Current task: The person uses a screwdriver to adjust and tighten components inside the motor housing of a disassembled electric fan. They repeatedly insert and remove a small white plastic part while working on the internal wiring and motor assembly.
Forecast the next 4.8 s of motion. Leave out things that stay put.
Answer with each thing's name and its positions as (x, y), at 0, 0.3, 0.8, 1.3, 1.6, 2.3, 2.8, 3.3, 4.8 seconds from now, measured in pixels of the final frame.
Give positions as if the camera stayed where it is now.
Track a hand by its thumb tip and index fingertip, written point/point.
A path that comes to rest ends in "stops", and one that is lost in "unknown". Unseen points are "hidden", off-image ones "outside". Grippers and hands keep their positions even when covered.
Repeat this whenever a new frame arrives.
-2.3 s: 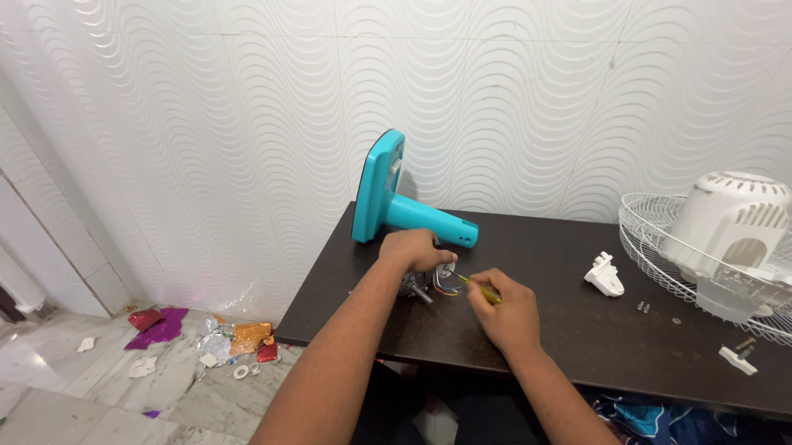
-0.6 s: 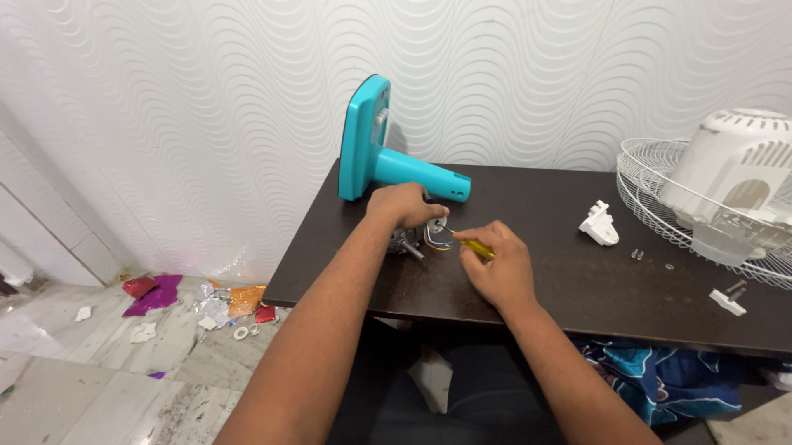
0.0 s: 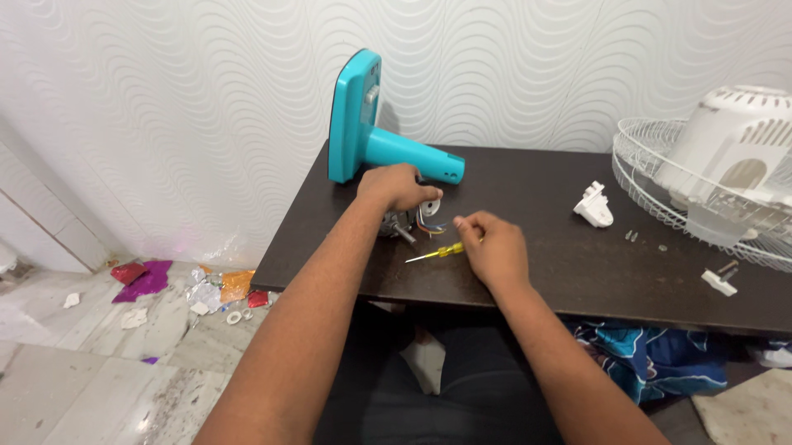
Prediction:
yellow-handled screwdriver: (444, 251) (479, 218) (472, 221) (478, 226) stops
small metal screw: hidden hidden hidden hidden hidden hidden hidden (633, 273) (631, 245)
right hand: (457, 220)/(466, 225) (513, 197)/(509, 205) (481, 227)/(481, 221) (438, 242)/(436, 234) (442, 240)/(443, 231) (580, 246)/(584, 238) (633, 282)/(631, 271) (637, 296)/(627, 278) (620, 269)/(625, 252)

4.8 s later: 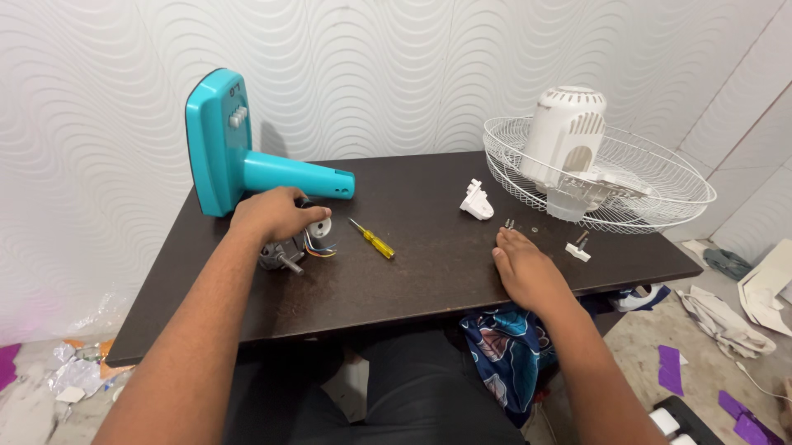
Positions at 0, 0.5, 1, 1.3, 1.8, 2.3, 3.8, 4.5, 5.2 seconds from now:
yellow-handled screwdriver: (374, 240) (374, 240) (374, 240) (374, 240) (374, 240) (374, 240) (356, 233) stops
left hand: (328, 217)/(299, 205) (327, 217)/(297, 205) (326, 214)/(299, 201) (326, 213)/(296, 203) (298, 183)/(297, 202) (312, 216)/(331, 211) (332, 213)/(304, 205) stops
right hand: (500, 251)/(502, 235) (499, 254)/(503, 233) (488, 238)/(481, 242) (390, 235)/(393, 225) (323, 231)/(320, 221) (322, 186)/(316, 187) (359, 228)/(364, 227) (361, 219)/(362, 235) (353, 228)/(354, 233)

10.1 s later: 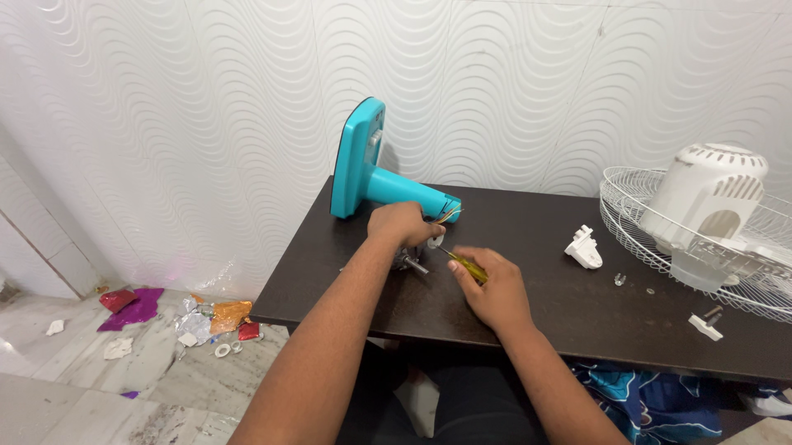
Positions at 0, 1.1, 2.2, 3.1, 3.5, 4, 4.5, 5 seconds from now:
right hand: (456, 261)/(460, 253) (466, 255)/(468, 260) (464, 262)/(467, 255) (461, 270)/(462, 262) (447, 258)/(459, 258) (441, 253)/(448, 255) (500, 252)/(506, 245) (634, 308)/(640, 306)

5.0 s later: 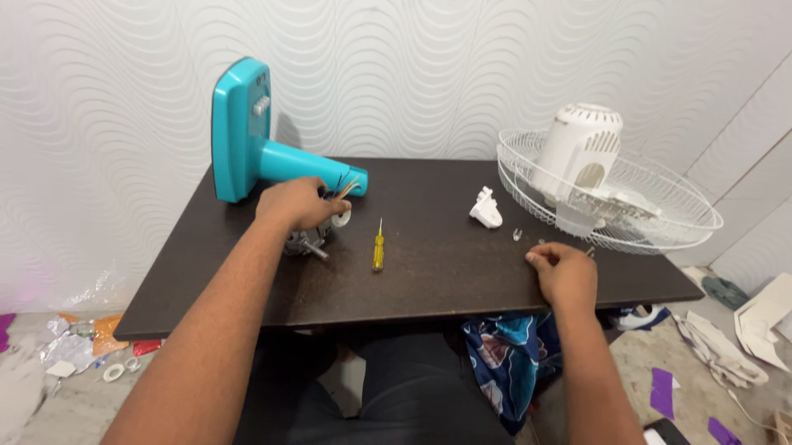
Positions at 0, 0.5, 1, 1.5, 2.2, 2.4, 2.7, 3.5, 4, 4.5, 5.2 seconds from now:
small metal screw: hidden (539, 256) (537, 257) (533, 251) (529, 242) (527, 242) stops
right hand: (531, 257)/(536, 254) (539, 262)/(550, 246) (539, 294)/(538, 269) (529, 283)/(531, 256) (521, 266)/(527, 244) (520, 267)/(530, 243) (522, 265)/(530, 240) (520, 258)/(532, 238) (530, 253)/(542, 241) (453, 276)/(450, 265) (338, 228)/(344, 199)

